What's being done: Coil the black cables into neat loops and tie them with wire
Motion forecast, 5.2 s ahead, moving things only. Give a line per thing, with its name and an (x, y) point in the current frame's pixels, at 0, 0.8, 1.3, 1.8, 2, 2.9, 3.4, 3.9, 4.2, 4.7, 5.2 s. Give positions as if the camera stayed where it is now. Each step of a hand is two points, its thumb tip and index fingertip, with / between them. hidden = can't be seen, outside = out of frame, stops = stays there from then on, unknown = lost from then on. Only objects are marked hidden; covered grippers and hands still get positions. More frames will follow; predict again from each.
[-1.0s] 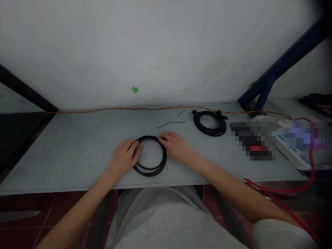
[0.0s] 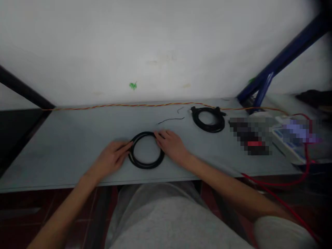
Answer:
black coiled cable: (147, 150) (147, 153) (146, 152) (151, 150) (144, 149) (143, 148) (144, 148) (145, 150) (143, 150) (144, 158) (145, 157)
left hand: (127, 153)/(133, 143) (137, 143)/(142, 137) (130, 161)/(136, 149) (131, 164)/(141, 157) (133, 164)/(142, 161) (145, 153)/(143, 138) (134, 138)/(136, 135) (134, 137)/(136, 134) (122, 145)/(123, 139) (124, 137)/(123, 133) (154, 178)/(150, 161)
right hand: (157, 141)/(154, 133) (157, 140)/(155, 134) (157, 140)/(153, 133) (144, 134)/(137, 134) (135, 138)/(128, 138) (150, 135)/(148, 136) (146, 136)/(146, 134) (142, 136)/(138, 133) (140, 138)/(131, 135) (139, 145)/(128, 146) (138, 142)/(129, 145)

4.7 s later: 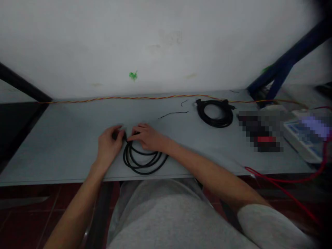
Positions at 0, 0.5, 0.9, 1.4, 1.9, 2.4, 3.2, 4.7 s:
black coiled cable: (145, 153) (147, 152) (143, 153) (153, 155) (156, 154) (158, 149) (158, 150) (154, 149)
left hand: (124, 131)/(123, 127) (156, 175)/(151, 157) (157, 169)/(150, 170) (154, 163)/(154, 167) (152, 140)/(161, 131) (178, 148)/(175, 137) (176, 160)/(175, 144) (144, 147)/(137, 139)
right hand: (140, 140)/(128, 141) (139, 137)/(130, 140) (156, 130)/(150, 127) (158, 173)/(162, 173) (163, 160)/(163, 162) (180, 148)/(177, 146) (189, 138)/(186, 138) (164, 135)/(163, 132)

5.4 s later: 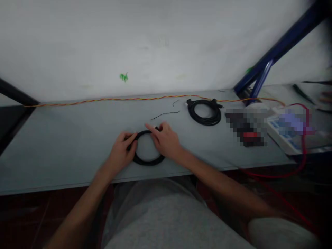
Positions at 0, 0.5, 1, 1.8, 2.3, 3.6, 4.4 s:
black coiled cable: (148, 147) (151, 150) (149, 149) (151, 149) (149, 149) (159, 153) (159, 151)
left hand: (137, 142)/(140, 133) (140, 145)/(136, 133) (131, 153)/(133, 137) (142, 140)/(144, 130) (143, 139)/(150, 129) (150, 143)/(149, 136) (151, 143)/(153, 135)
right hand: (153, 134)/(149, 126) (152, 136)/(150, 132) (149, 133)/(151, 134) (148, 134)/(149, 137) (154, 133)/(150, 125) (155, 141)/(144, 134) (168, 122)/(168, 119)

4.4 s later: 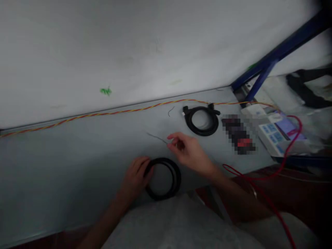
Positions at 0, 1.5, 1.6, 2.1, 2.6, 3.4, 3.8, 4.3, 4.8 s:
black coiled cable: (162, 178) (161, 179) (162, 180) (162, 178) (161, 178) (151, 168) (151, 158) (152, 152) (149, 154)
long black twist tie wire: (159, 138) (155, 162) (154, 158) (155, 153) (155, 153) (159, 144) (161, 138) (164, 136) (170, 142)
left hand: (151, 168)/(153, 161) (151, 167)/(152, 163) (151, 166)/(152, 163) (151, 167)/(152, 163) (151, 167)/(153, 162) (140, 173)/(135, 165) (140, 146)/(140, 137) (149, 151)/(145, 137) (152, 172)/(149, 167)
right hand: (168, 147)/(166, 141) (162, 176)/(154, 175) (159, 162)/(154, 161) (157, 148)/(159, 142) (166, 163)/(161, 156) (162, 157)/(161, 149) (162, 150)/(161, 143) (161, 145)/(161, 139) (166, 151)/(164, 145)

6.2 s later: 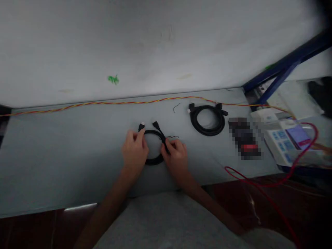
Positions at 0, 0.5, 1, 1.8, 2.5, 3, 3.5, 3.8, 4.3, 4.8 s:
long black twist tie wire: (172, 137) (170, 137) (169, 136) (169, 136) (162, 138) (161, 135) (161, 134) (163, 129) (161, 131) (162, 134)
left hand: (143, 137)/(145, 131) (158, 137)/(168, 133) (162, 138)/(167, 134) (162, 137)/(166, 134) (159, 137)/(165, 135) (158, 136)/(164, 135) stops
right hand: (164, 145)/(163, 140) (164, 145)/(163, 141) (170, 138)/(169, 137) (179, 136)/(176, 136) (165, 143)/(162, 141) (160, 139)/(163, 133) (161, 139)/(163, 133) (161, 141)/(163, 129) (160, 141)/(159, 127) (168, 147)/(162, 138)

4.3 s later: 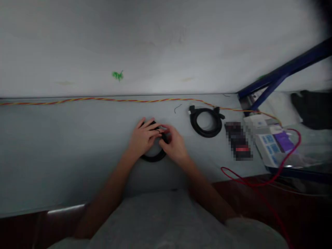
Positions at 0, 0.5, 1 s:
right hand: (161, 140)/(161, 126) (170, 146)/(163, 137) (165, 145)/(167, 148)

